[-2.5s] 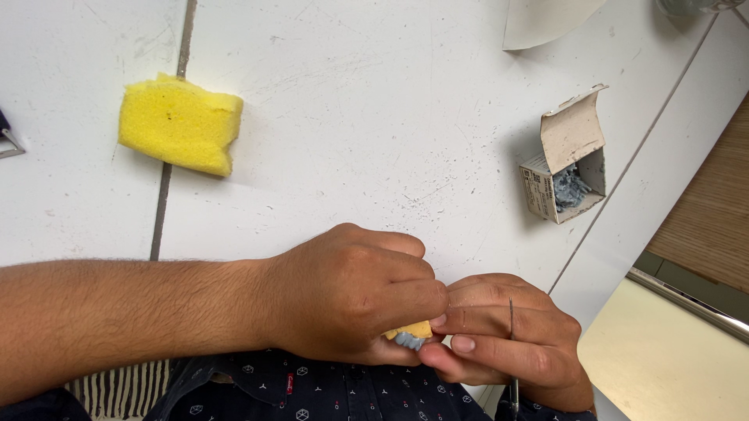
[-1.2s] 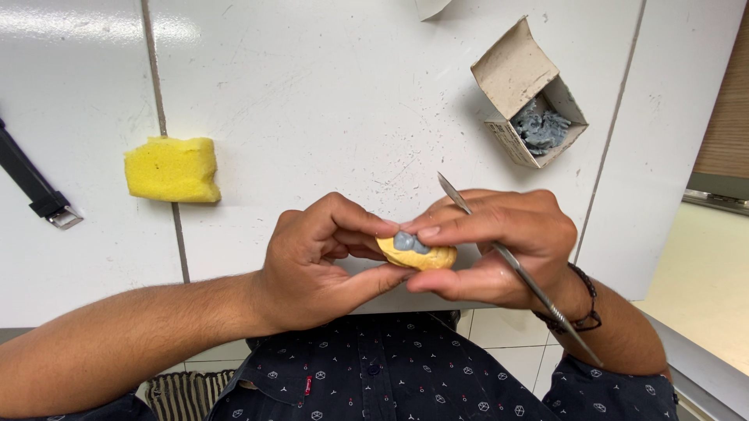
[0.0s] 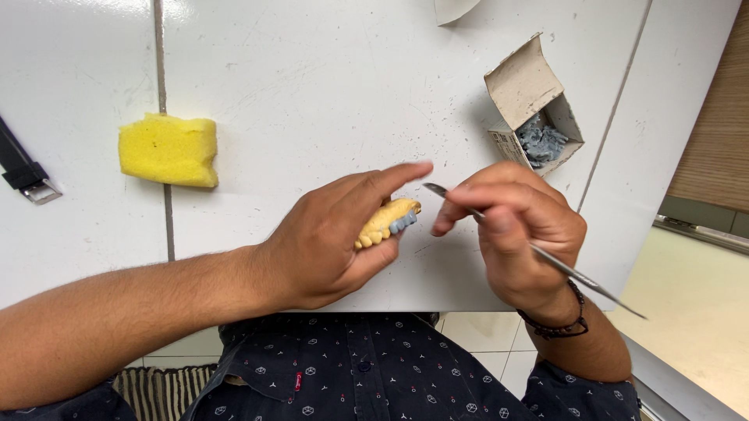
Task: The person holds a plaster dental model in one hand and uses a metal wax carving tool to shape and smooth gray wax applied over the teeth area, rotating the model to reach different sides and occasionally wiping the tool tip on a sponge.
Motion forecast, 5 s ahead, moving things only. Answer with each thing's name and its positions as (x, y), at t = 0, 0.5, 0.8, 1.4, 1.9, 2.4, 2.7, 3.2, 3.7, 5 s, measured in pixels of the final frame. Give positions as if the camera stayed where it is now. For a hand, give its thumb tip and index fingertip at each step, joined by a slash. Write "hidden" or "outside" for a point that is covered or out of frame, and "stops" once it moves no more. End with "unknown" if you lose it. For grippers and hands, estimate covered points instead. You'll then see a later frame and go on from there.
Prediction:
yellow plaster dental model with gray wax: (387, 222) (383, 223) (381, 222) (381, 221) (383, 223) (389, 233) (388, 231) (388, 229) (381, 229) (412, 214)
metal wax carving tool: (535, 249) (524, 270) (542, 243) (514, 269) (510, 273) (515, 291) (512, 298) (508, 299) (529, 264) (544, 278)
left hand: (397, 240)/(416, 162) (409, 233)/(388, 199) (414, 231)/(386, 202) (401, 229)/(386, 194) (397, 229)/(387, 194) (408, 239)/(399, 198) (403, 236)/(400, 196) (401, 233)/(399, 193) (418, 240)/(395, 200) (413, 251)/(402, 179)
right hand: (486, 222)/(456, 196) (437, 235)/(451, 226) (447, 218)/(465, 198) (420, 226)/(437, 224) (421, 226)/(437, 223) (428, 242)/(446, 236) (424, 242)/(444, 237) (421, 238)/(439, 234) (461, 199)/(486, 198) (444, 230)/(463, 224)

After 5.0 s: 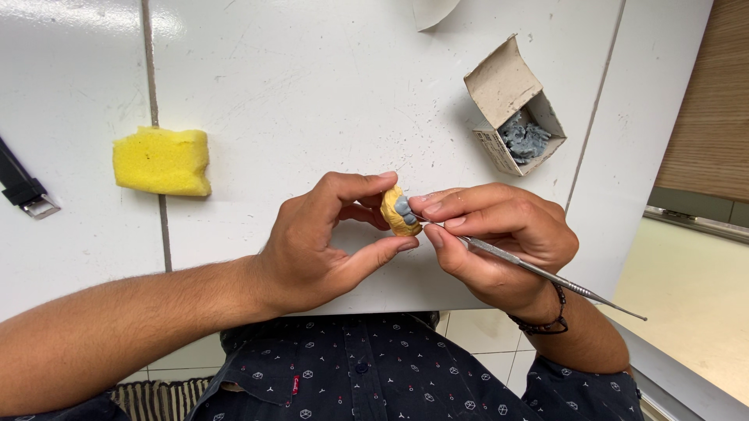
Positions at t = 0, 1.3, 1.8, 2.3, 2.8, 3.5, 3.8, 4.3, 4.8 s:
metal wax carving tool: (530, 268) (512, 285) (508, 285) (511, 286) (511, 286) (506, 287) stops
left hand: (403, 248)/(389, 178) (405, 248)/(407, 170) (404, 245)/(406, 171) (405, 247)/(408, 173) (402, 249)/(406, 172) stops
right hand: (432, 226)/(450, 219) (426, 231)/(451, 225) (419, 228)/(445, 226) (420, 230)/(448, 228) (420, 231)/(448, 227) (416, 233)/(442, 228) stops

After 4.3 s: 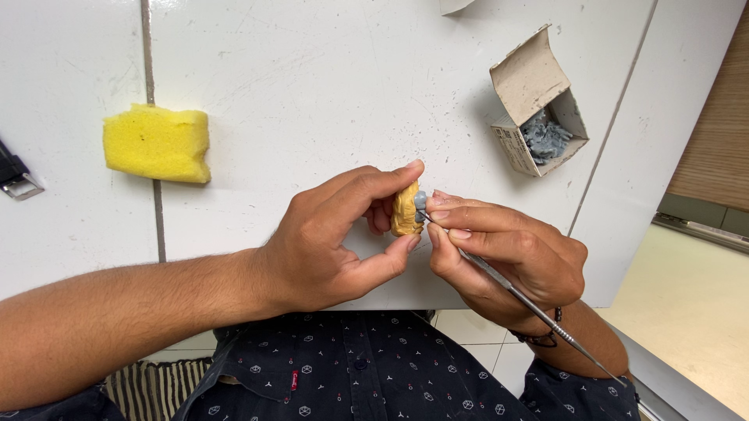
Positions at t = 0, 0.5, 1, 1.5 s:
metal wax carving tool: (520, 295) (519, 296) (525, 291) (533, 286)

